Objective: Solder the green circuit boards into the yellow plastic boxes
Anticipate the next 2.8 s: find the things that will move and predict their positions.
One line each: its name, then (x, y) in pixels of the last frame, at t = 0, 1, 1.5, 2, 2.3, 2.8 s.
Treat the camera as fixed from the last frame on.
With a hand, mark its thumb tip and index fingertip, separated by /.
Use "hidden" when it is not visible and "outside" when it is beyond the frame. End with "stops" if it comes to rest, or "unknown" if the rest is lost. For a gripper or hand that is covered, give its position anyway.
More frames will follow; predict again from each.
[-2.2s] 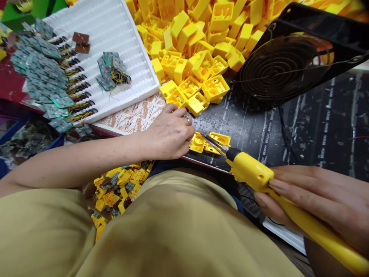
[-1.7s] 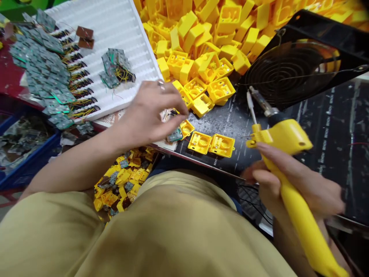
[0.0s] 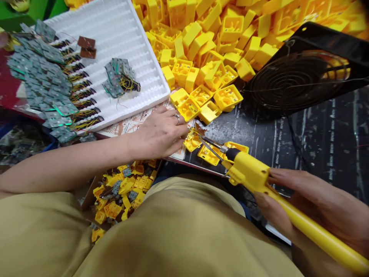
yellow plastic box: (210, 154) (210, 154) (210, 154) (210, 154) (211, 154) (141, 175)
left hand: (183, 137)/(178, 136) (184, 137)/(176, 137) (184, 138)/(176, 138) (183, 138)/(183, 132) (188, 150)/(210, 142) (162, 147)/(170, 129)

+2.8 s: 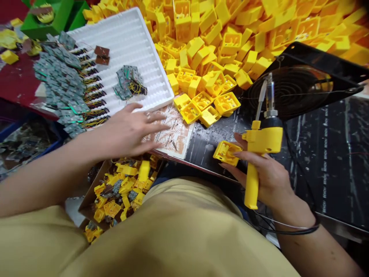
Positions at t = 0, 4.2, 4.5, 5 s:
yellow plastic box: (190, 112) (206, 143) stops
left hand: (165, 145)/(173, 130) (199, 131)/(196, 134) (198, 131)/(196, 133) (197, 122)/(196, 125)

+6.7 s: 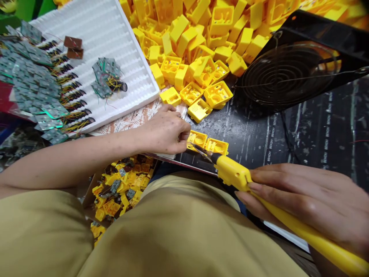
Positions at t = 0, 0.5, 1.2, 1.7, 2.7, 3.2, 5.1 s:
yellow soldering iron: (251, 187) (293, 174) (251, 147) (248, 145) (242, 140) (236, 135) (293, 203)
yellow plastic box: (216, 148) (216, 148) (217, 152) (213, 155) (204, 161) (204, 161) (210, 151)
green circuit board with wires: hidden hidden hidden hidden (204, 146) (195, 141) hidden
green circuit board with wires: hidden hidden hidden hidden (169, 130) (132, 118) (132, 118)
left hand: (183, 140)/(178, 143) (182, 141)/(179, 144) (190, 156)/(202, 136) (122, 88)/(119, 82) (191, 105)/(187, 111) (183, 136)/(188, 128) (200, 140)/(196, 143)
right hand: (244, 191)/(251, 191) (257, 191)/(281, 152) (218, 165)/(224, 152) unknown

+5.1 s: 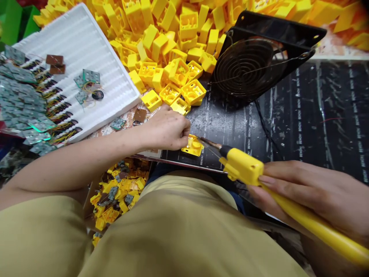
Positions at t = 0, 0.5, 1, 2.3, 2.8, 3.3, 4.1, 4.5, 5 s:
yellow soldering iron: (259, 182) (269, 178) (281, 174) (256, 193) (263, 192) (280, 175) (233, 131) (230, 134) (190, 144)
yellow plastic box: (193, 146) (194, 145) (195, 145) (200, 141) (201, 142) (201, 143) (207, 140) (201, 140) (198, 140)
yellow plastic box: (180, 107) (180, 107) (180, 107) (180, 107) (180, 107) (180, 107) (175, 128) (171, 140) (167, 152)
left hand: (183, 137)/(180, 140) (185, 136)/(185, 138) (190, 139)/(190, 143) (188, 139)/(186, 140) (189, 138)/(186, 141) (190, 140)/(187, 141) (154, 134)/(165, 126) (168, 148)/(173, 129) (142, 110)/(139, 112)

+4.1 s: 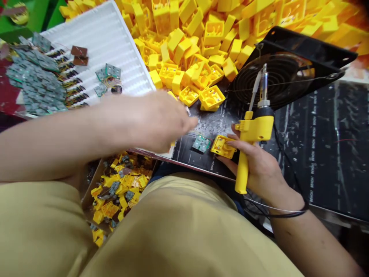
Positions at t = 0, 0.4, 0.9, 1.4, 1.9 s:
yellow soldering iron: (249, 140) (247, 143) (205, 148) (209, 134) (224, 145)
yellow plastic box: (189, 130) (185, 142) (181, 153) (187, 141) (191, 150)
brown-backed green circuit board: (157, 114) (157, 114) (160, 117) (159, 127) (164, 148)
left hand: (169, 134)/(180, 127) (181, 149)/(187, 132) (158, 109)/(154, 110) (157, 122)/(158, 121) (166, 145)/(167, 144)
right hand: (221, 157)/(225, 143) (213, 162)/(223, 146) (186, 161)/(183, 152) (191, 150)/(191, 139) (198, 164)/(201, 150)

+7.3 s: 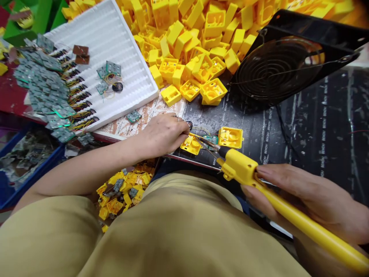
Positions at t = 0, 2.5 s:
left hand: (184, 133)/(181, 136) (160, 133)/(163, 133)

